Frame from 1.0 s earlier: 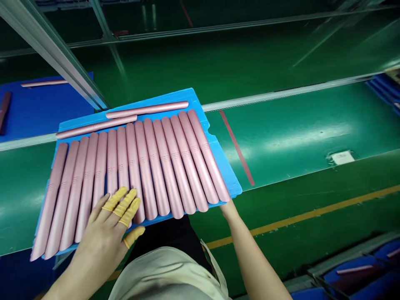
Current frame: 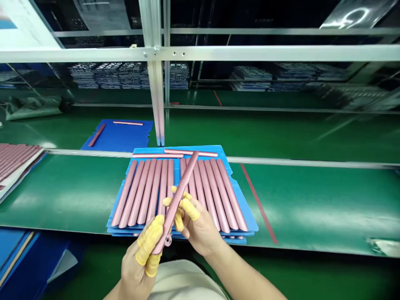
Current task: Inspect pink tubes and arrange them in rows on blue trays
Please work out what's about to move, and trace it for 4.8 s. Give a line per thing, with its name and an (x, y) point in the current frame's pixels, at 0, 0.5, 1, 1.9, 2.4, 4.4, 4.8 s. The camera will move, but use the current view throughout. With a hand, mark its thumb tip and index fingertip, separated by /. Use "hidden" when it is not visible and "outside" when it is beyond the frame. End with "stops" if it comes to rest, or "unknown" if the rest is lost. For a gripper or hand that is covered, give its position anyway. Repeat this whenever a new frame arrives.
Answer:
pink tube: (177, 200) (185, 195) (186, 203) (188, 206) (176, 217) (113, 212) (115, 212)
left hand: (156, 248)/(159, 232) (151, 264)/(155, 237) (156, 245)/(167, 231) (169, 265)/(174, 240) (157, 263)/(171, 260) (121, 258)/(127, 233) (129, 253)/(136, 238)
right hand: (181, 199)/(172, 196) (175, 202)/(176, 191) (181, 203)/(182, 201) (181, 219)/(178, 201) (173, 222)/(165, 205) (142, 281)/outside (149, 283)/outside

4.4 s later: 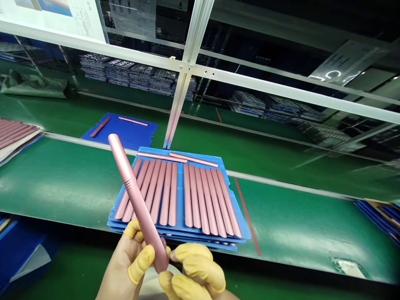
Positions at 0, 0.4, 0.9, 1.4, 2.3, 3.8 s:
pink tube: (137, 200) (144, 199) (158, 200) (197, 213) (185, 192) (197, 190)
left hand: (155, 240)/(150, 222) (160, 237)/(158, 227) (168, 234)/(167, 228) (195, 245)/(194, 239) (184, 228)/(190, 214) (230, 245)/(229, 213)
right hand: (161, 268)/(172, 282) (180, 265)/(183, 278) (200, 257)/(200, 268) (204, 170)/(206, 157) (179, 165)/(180, 161) (248, 211)/(245, 205)

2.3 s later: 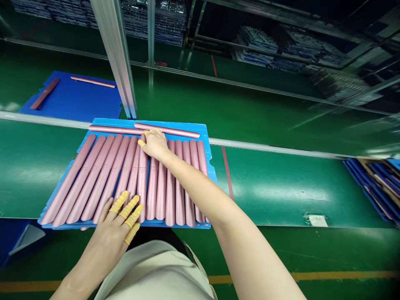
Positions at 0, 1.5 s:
pink tube: (143, 178) (155, 174)
left hand: (136, 222)/(145, 205) (192, 234)/(196, 198)
right hand: (139, 140)/(144, 135) (225, 187)/(224, 179)

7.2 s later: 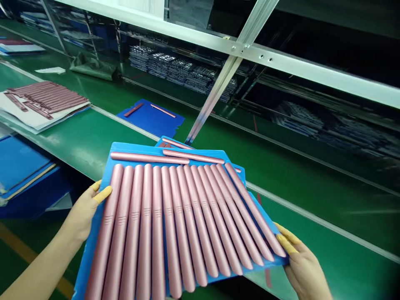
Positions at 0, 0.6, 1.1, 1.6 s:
pink tube: (189, 218) (212, 221) (222, 214) (222, 207)
blue tray of pink tubes: (184, 212) (203, 224) (212, 220) (207, 216)
left hand: (116, 185)/(115, 178) (142, 253)/(138, 244) (184, 274)/(163, 250) (158, 251)/(160, 244)
right hand: (275, 231)/(272, 224) (254, 171)/(253, 174) (250, 164)/(250, 168) (261, 175)/(264, 176)

